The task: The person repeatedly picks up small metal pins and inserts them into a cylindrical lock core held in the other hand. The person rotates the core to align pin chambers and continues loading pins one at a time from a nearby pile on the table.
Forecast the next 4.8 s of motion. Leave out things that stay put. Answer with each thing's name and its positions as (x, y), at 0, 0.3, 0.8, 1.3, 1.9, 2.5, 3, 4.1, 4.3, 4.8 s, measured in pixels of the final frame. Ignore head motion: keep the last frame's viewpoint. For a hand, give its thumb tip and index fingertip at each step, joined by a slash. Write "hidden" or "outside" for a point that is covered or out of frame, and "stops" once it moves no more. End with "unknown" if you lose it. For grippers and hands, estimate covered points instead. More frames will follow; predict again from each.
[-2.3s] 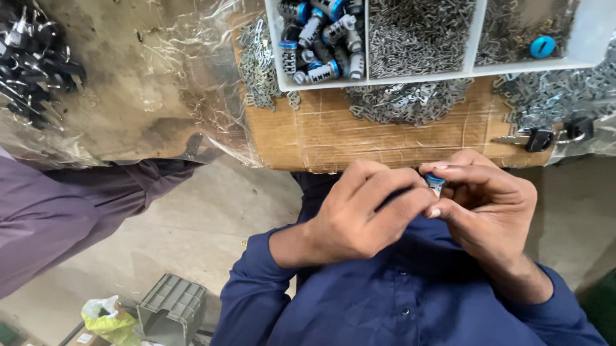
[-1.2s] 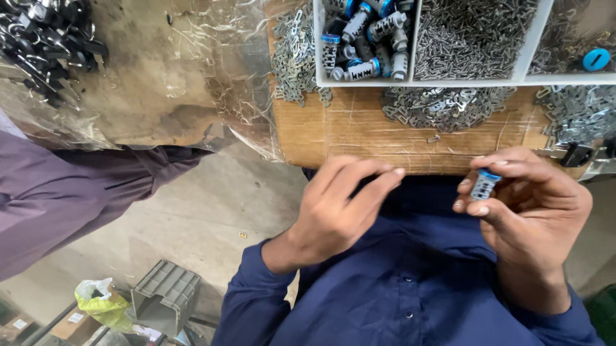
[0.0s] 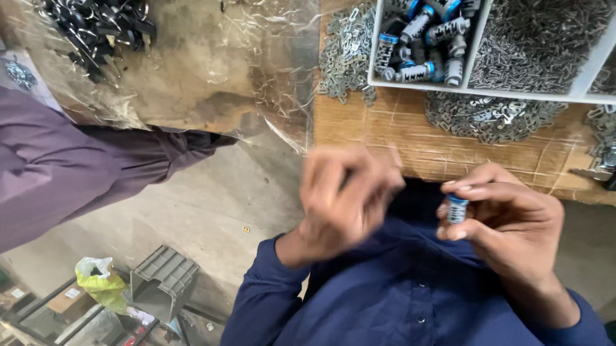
grey lock core with blue cap: (456, 209) (444, 204) (469, 204) (455, 197) (559, 222) (536, 222) (512, 209) (422, 172) (400, 175) hidden
pair of black-headed keys on a ring: (606, 179) (606, 179) (606, 179) (606, 179) (606, 179) (606, 179) (606, 179) (345, 168) (345, 182) hidden
left hand: (406, 173)/(397, 143) (351, 174)/(354, 158) (369, 167)/(364, 139) (421, 202)/(439, 200) (527, 184)/(551, 145) (487, 187)/(508, 166) (505, 224)/(538, 219) (388, 175)/(373, 158) (369, 182)/(352, 160) outside
right hand: (451, 227)/(459, 197) (440, 217)/(450, 188) (460, 217)/(474, 194) (455, 216)/(466, 181) (536, 237)/(560, 209) (525, 233)/(549, 211) (503, 226)/(522, 192) (432, 174)/(423, 158) (404, 177)/(394, 164) (428, 31)/(425, 6)

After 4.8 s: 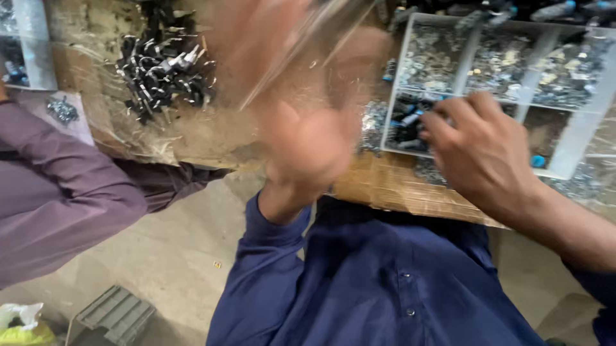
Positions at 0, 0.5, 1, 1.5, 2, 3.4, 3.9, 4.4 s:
grey lock core with blue cap: hidden (513, 143) (488, 139) (475, 138) (471, 145) (484, 150) (481, 136) (477, 141)
left hand: (365, 110)/(354, 84) (444, 143)/(450, 134) (460, 141)/(460, 135) (469, 139)/(473, 128) (463, 150)/(466, 145) (456, 152)/(458, 137) (467, 139)/(469, 125) (469, 145)/(468, 137)
right hand: (431, 136)/(430, 122) (500, 144)/(503, 134) (475, 148)/(493, 124) (465, 146)/(485, 132) (466, 150)/(482, 140) (484, 161)/(496, 144) (471, 144)/(498, 129) (465, 149)/(490, 139)

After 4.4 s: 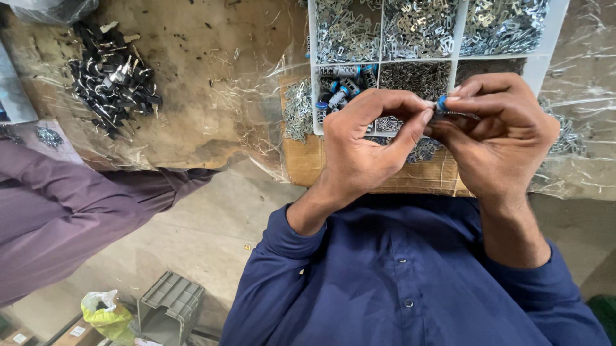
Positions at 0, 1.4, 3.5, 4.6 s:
grey lock core with blue cap: (439, 107) (449, 109) (531, 232) (540, 223)
right hand: (427, 118)/(452, 103) (439, 116)/(469, 99) (519, 244)/(548, 228) (517, 236)/(555, 220)

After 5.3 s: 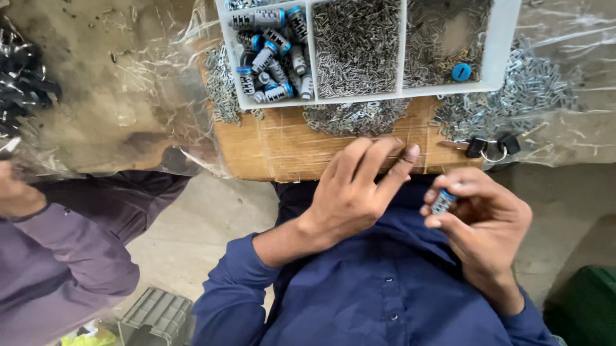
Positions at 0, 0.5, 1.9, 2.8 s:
grey lock core with blue cap: (443, 203) (410, 194) (377, 221) (379, 192)
left hand: (396, 178)/(407, 153) (385, 198)/(393, 190) (369, 216)/(378, 202) (356, 205)/(357, 198)
right hand: (435, 214)/(454, 190) (403, 206)/(412, 176) (388, 228)/(386, 203) (375, 208)/(380, 181)

